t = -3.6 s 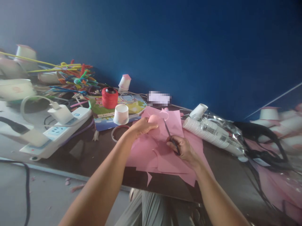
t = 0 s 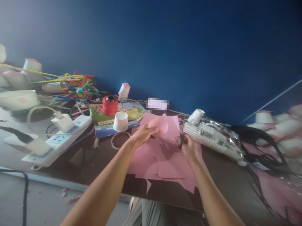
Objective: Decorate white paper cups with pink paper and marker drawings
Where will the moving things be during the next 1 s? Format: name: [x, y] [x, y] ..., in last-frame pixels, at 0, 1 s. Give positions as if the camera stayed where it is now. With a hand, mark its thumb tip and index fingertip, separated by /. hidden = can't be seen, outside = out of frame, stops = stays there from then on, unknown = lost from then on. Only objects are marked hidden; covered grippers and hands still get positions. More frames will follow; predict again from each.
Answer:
black-handled scissors: [181, 137] [189, 135]
left hand: [159, 129]/[159, 131] [163, 125]/[166, 124]
right hand: [175, 137]/[177, 134] [182, 133]/[185, 131]

